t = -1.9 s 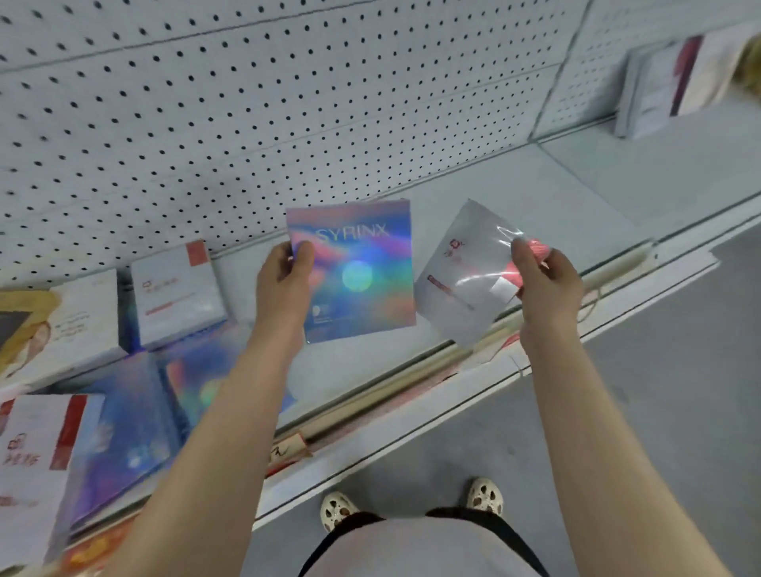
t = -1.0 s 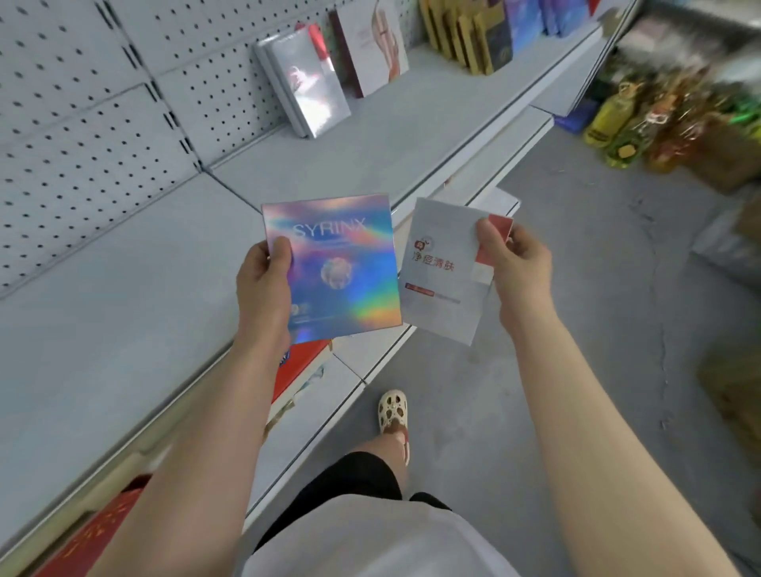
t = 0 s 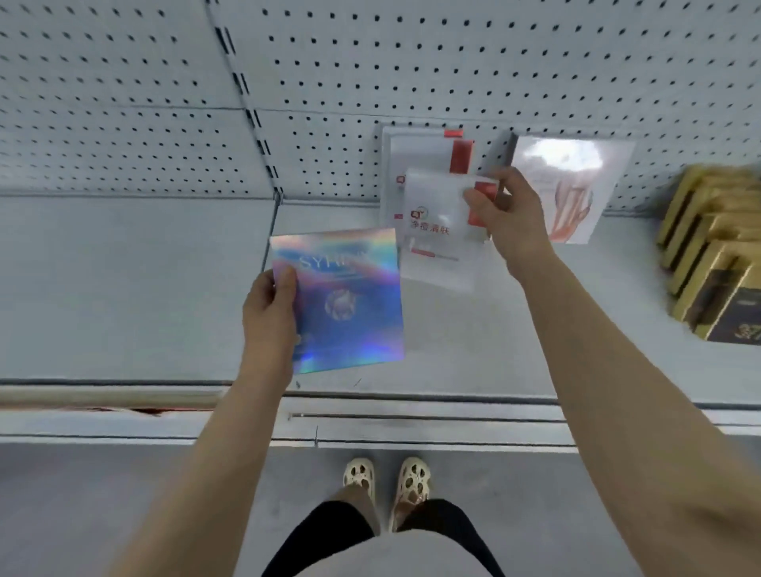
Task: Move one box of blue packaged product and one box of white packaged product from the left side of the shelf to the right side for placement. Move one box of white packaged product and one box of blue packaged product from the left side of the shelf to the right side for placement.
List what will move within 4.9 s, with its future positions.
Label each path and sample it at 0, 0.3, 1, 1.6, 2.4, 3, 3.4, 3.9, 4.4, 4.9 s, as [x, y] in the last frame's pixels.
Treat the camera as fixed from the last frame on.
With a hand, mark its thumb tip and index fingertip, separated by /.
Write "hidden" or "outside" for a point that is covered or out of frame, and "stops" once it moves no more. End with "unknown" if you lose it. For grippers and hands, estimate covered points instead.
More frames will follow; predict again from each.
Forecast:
iridescent blue SYRINX box: [340, 301] [342, 282] [370, 275] [602, 333] outside outside outside outside hidden hidden
white box with red corner: [442, 228] [437, 218] [425, 197] [425, 214] stops
left hand: [286, 265]/[296, 289] [288, 254]/[299, 270] [321, 241]/[329, 255] [561, 282]/[566, 293] outside outside outside [622, 483]/[604, 461] outside outside
right hand: [466, 192]/[479, 181] [461, 176]/[464, 159] [465, 159]/[461, 151] [648, 302]/[647, 289] outside outside outside [677, 412]/[649, 394] [360, 493]/[342, 472] [71, 380]/[60, 363]

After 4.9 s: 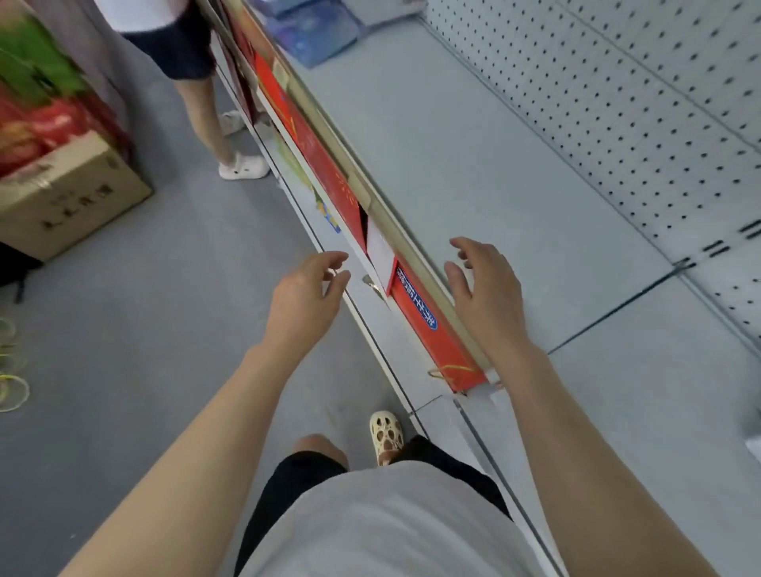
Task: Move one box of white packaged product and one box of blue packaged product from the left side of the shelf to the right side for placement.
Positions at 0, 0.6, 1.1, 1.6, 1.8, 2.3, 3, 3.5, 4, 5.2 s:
white box with red corner: hidden outside outside outside outside outside outside [315, 33] [357, 229] outside
iridescent blue SYRINX box: [279, 6] [279, 6] [279, 6] outside outside outside outside [311, 78] [332, 340] outside
left hand: [342, 271]/[344, 256] [267, 67]/[273, 53] outside outside outside outside outside [314, 25]/[316, 20] [369, 206]/[379, 200] outside
right hand: [453, 263]/[453, 243] [348, 78]/[369, 58] outside outside outside outside outside [316, 97]/[329, 106] [317, 367]/[328, 381] outside

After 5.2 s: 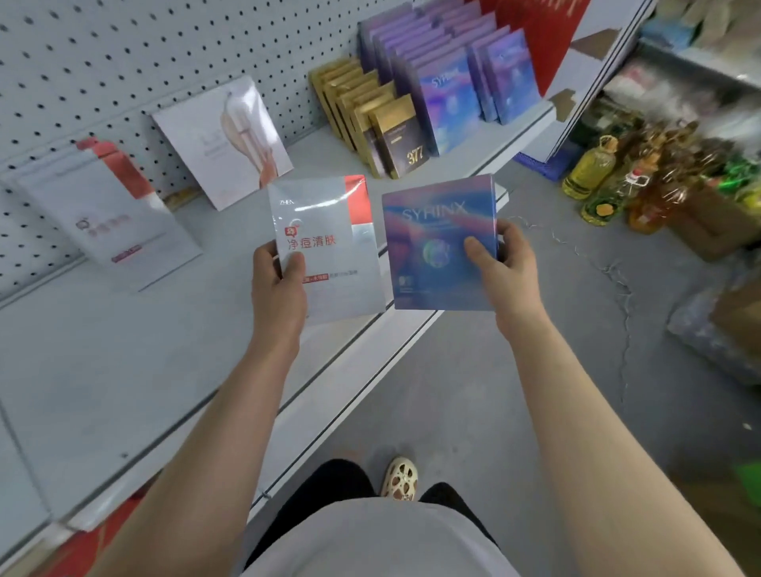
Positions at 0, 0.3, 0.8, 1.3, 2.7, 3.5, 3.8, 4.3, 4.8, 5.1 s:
white box with red corner: [327, 247] [374, 189] [389, 114] [395, 129] [208, 230] [139, 237] [130, 241] [121, 231] stops
iridescent blue SYRINX box: [440, 245] [482, 180] [488, 102] [472, 96] hidden hidden hidden hidden hidden hidden
left hand: [294, 256]/[293, 248] [350, 191]/[347, 183] [376, 113]/[371, 108] [395, 133]/[383, 129] [220, 283]/[193, 279] [161, 289]/[128, 289] [148, 295]/[111, 298] [91, 372]/[72, 358] outside outside
right hand: [468, 241]/[477, 231] [505, 175]/[512, 165] [509, 94]/[513, 89] [482, 95]/[488, 41] [193, 178]/[177, 172] [129, 195]/[99, 177] [122, 202]/[96, 183] [110, 276]/[89, 268] outside outside

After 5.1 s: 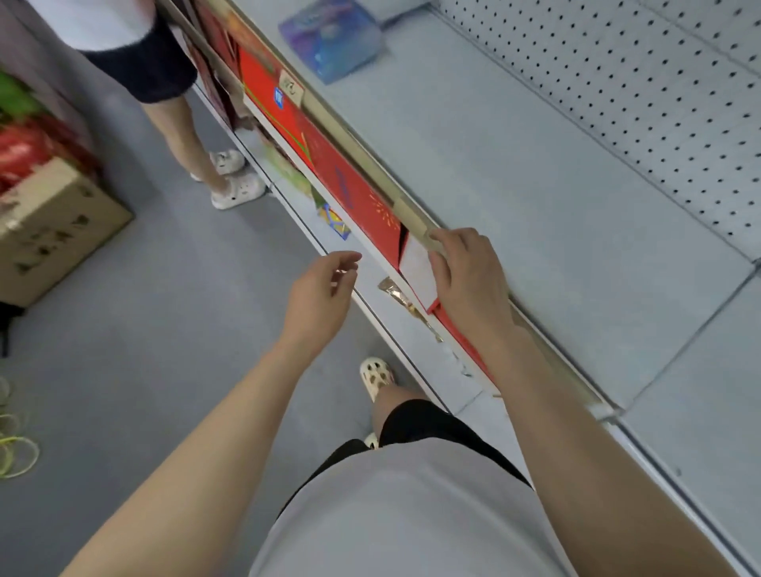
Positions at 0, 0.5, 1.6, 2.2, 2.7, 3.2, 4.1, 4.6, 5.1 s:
white box with red corner: [392, 7] [392, 7] [397, 3] [379, 42] [375, 40] [390, 120] [688, 399] outside outside
iridescent blue SYRINX box: [332, 38] [332, 38] [425, 18] [423, 72] [435, 74] [409, 200] outside outside outside
left hand: [349, 274]/[361, 259] [281, 72]/[288, 62] [375, 9]/outside [367, 31]/outside outside [386, 57]/[387, 74] [715, 357]/[700, 367] outside outside
right hand: [441, 254]/[438, 240] [379, 61]/[388, 46] outside [434, 31]/[450, 50] [456, 40]/[463, 44] [414, 183]/[427, 198] outside outside outside

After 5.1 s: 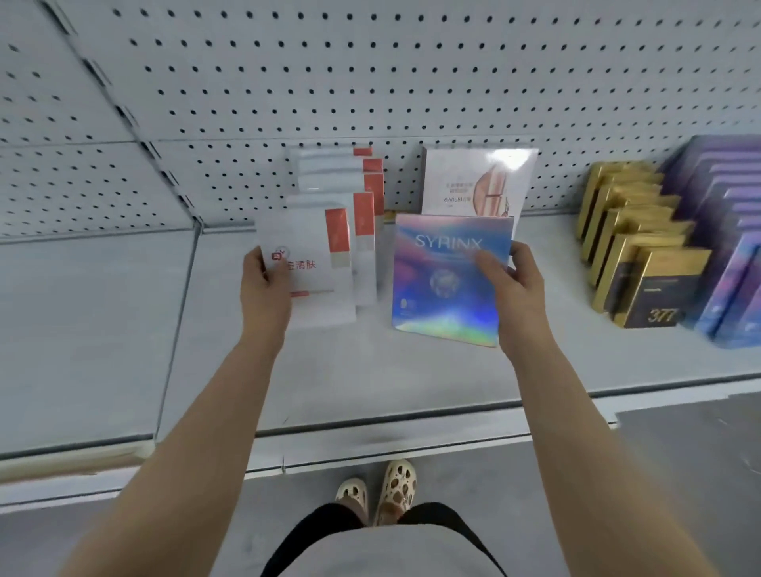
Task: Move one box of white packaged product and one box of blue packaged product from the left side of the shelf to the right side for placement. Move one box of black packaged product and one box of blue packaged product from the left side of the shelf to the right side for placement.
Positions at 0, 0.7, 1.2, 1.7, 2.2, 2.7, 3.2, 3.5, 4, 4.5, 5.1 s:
white box with red corner: [307, 264] [314, 282] stops
iridescent blue SYRINX box: [449, 278] [503, 296] [689, 327] [728, 308] [704, 307] [708, 305] [744, 294] [744, 294] hidden hidden hidden
left hand: [278, 262]/[273, 249] [464, 332]/[464, 304] [706, 328]/[709, 304] [754, 318]/[735, 276] [742, 317]/[732, 285] [744, 321]/[731, 282] [688, 341]/[683, 320] [525, 445]/[520, 423] outside outside outside
right hand: [476, 257]/[485, 254] [567, 287]/[578, 269] outside outside outside outside outside [585, 395]/[569, 374] [242, 538]/[223, 511] outside outside

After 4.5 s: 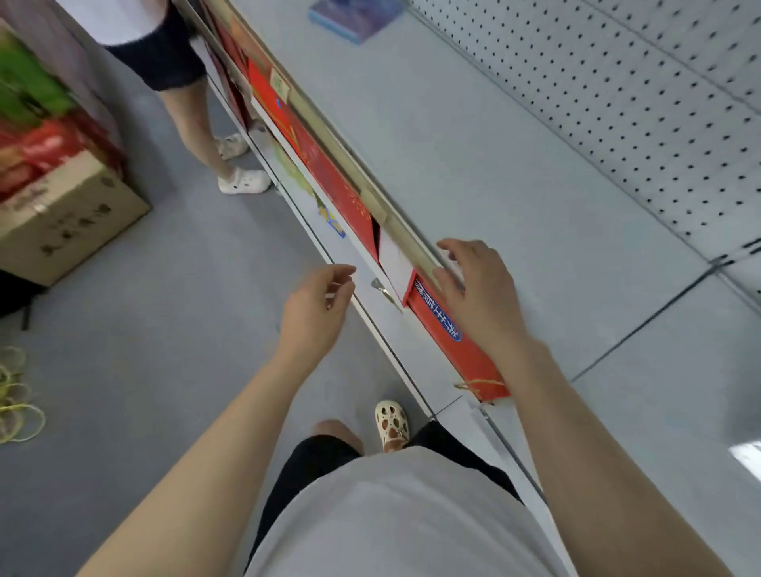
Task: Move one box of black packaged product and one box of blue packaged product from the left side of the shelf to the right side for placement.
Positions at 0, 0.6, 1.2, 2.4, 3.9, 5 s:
black and gold 377 box: hidden outside outside outside [329, 47] [506, 516]
iridescent blue SYRINX box: [354, 15] [354, 15] [349, 8] outside [322, 113] outside
left hand: [346, 283]/[354, 272] [291, 70]/[297, 59] outside outside [321, 17]/[326, 26] [530, 483]/[525, 489]
right hand: [441, 268]/[440, 246] [366, 62]/[382, 45] outside outside [332, 97]/[329, 105] outside

